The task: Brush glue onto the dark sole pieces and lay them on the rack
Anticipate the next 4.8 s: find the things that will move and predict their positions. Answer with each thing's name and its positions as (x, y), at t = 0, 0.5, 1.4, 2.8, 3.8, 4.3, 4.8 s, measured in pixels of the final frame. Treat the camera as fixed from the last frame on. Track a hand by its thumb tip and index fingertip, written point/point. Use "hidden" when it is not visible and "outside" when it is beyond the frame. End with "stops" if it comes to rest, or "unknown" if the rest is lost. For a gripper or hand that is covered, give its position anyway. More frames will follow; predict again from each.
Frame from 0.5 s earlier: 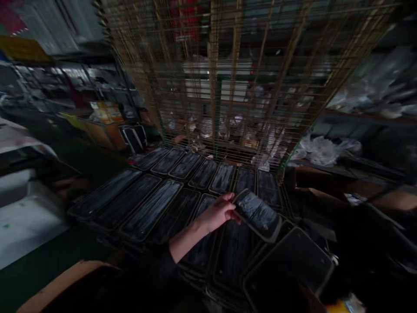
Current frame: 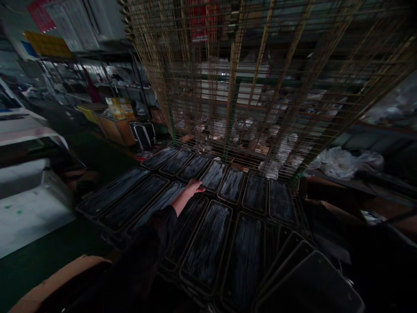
yellow-handled glue brush: hidden outside outside (338, 286) (329, 293) (317, 309) outside
dark rounded rectangular sole piece: (313, 289) (313, 289) outside (304, 306) (300, 301) (295, 294) (292, 292)
left hand: (208, 181)/(203, 182) (219, 204)/(215, 204) outside/(256, 310) (262, 301)/(251, 304) (262, 303)/(252, 306) (261, 302)/(252, 307) (256, 301)/(256, 306)

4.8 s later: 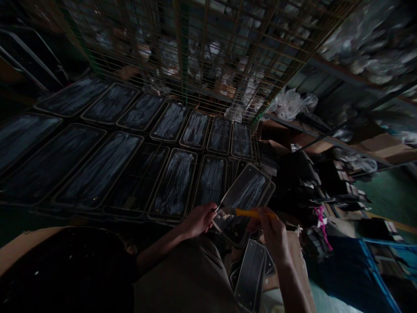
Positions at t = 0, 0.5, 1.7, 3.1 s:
yellow-handled glue brush: (245, 213) (265, 176) (255, 205) (265, 223)
right hand: (262, 212)/(255, 209) (271, 183)/(268, 179) (261, 217)/(258, 211) (282, 234)/(277, 227)

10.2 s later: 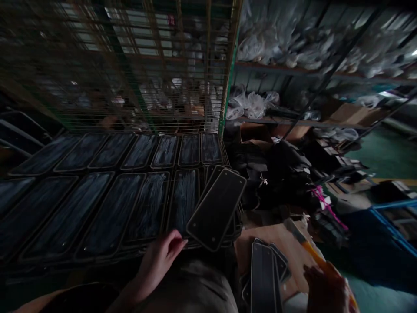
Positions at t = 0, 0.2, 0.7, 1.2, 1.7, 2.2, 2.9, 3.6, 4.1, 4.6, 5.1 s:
yellow-handled glue brush: (313, 252) (261, 208) (241, 191) (235, 189) (245, 189) (233, 185) (208, 235) (228, 178) (194, 229) (219, 174) (192, 224)
dark rounded rectangular sole piece: (217, 209) (215, 209) (210, 208) (205, 212) (206, 215) (208, 207) (208, 205) (207, 205) (206, 203) stops
left hand: (187, 240)/(181, 245) (195, 227)/(191, 218) (190, 217)/(185, 223) (183, 218)/(180, 225) (184, 227)/(182, 232) (186, 220)/(182, 222) (185, 221)/(182, 223) (183, 221)/(182, 222) stops
right hand: (342, 282)/(327, 267) (276, 218)/(273, 210) (243, 198)/(245, 191) (238, 197)/(239, 190) (250, 205)/(251, 193) (236, 191)/(236, 185) (215, 249)/(211, 236) (232, 182)/(232, 178) (204, 234)/(199, 228) (222, 177)/(223, 175) (199, 236)/(194, 228)

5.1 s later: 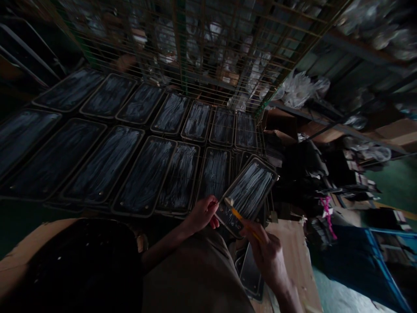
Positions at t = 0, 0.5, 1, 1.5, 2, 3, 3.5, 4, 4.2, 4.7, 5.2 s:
yellow-handled glue brush: (241, 218) (274, 231) (277, 188) (267, 193) (256, 249) hidden hidden (300, 231) (291, 209) (277, 179) (258, 239)
dark rounded rectangular sole piece: (247, 194) (247, 196) (245, 196) (246, 196) (248, 196) (284, 182) (201, 115) (198, 119) stops
dark rounded rectangular sole piece: hidden hidden hidden hidden hidden (272, 215) (272, 215) (272, 215) (272, 215) (260, 204) (258, 199)
left hand: (221, 204)/(218, 207) (221, 205)/(218, 208) (224, 207)/(219, 208) (223, 207)/(219, 209) (224, 207)/(219, 208) (262, 174)/(274, 159) (196, 120)/(197, 121) (210, 140)/(207, 143) (222, 190)/(217, 190) (227, 205)/(221, 208) (227, 204)/(220, 208)
right hand: (249, 233)/(244, 223) (290, 247)/(284, 235) (279, 199)/(277, 192) (270, 204)/(266, 197) (272, 269)/(263, 256) unknown

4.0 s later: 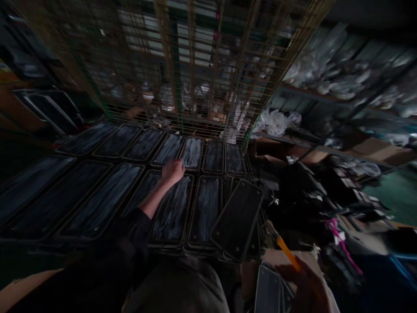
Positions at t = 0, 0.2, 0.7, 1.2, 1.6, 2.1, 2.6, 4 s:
yellow-handled glue brush: (287, 250) (275, 227) (261, 199) (248, 263) (257, 213) (249, 203) (248, 198) (264, 250)
dark rounded rectangular sole piece: (238, 219) (238, 219) (236, 219) (234, 215) (233, 212) (230, 209) (228, 209) (237, 217)
left hand: (199, 170)/(198, 172) (213, 215)/(208, 215) (219, 231)/(213, 235) stops
right hand: (272, 269)/(275, 256) (280, 241)/(279, 229) (263, 208)/(261, 204) (259, 284)/(251, 269) (267, 216)/(262, 214) (254, 212)/(251, 207) (250, 203)/(247, 199) (278, 261)/(272, 252)

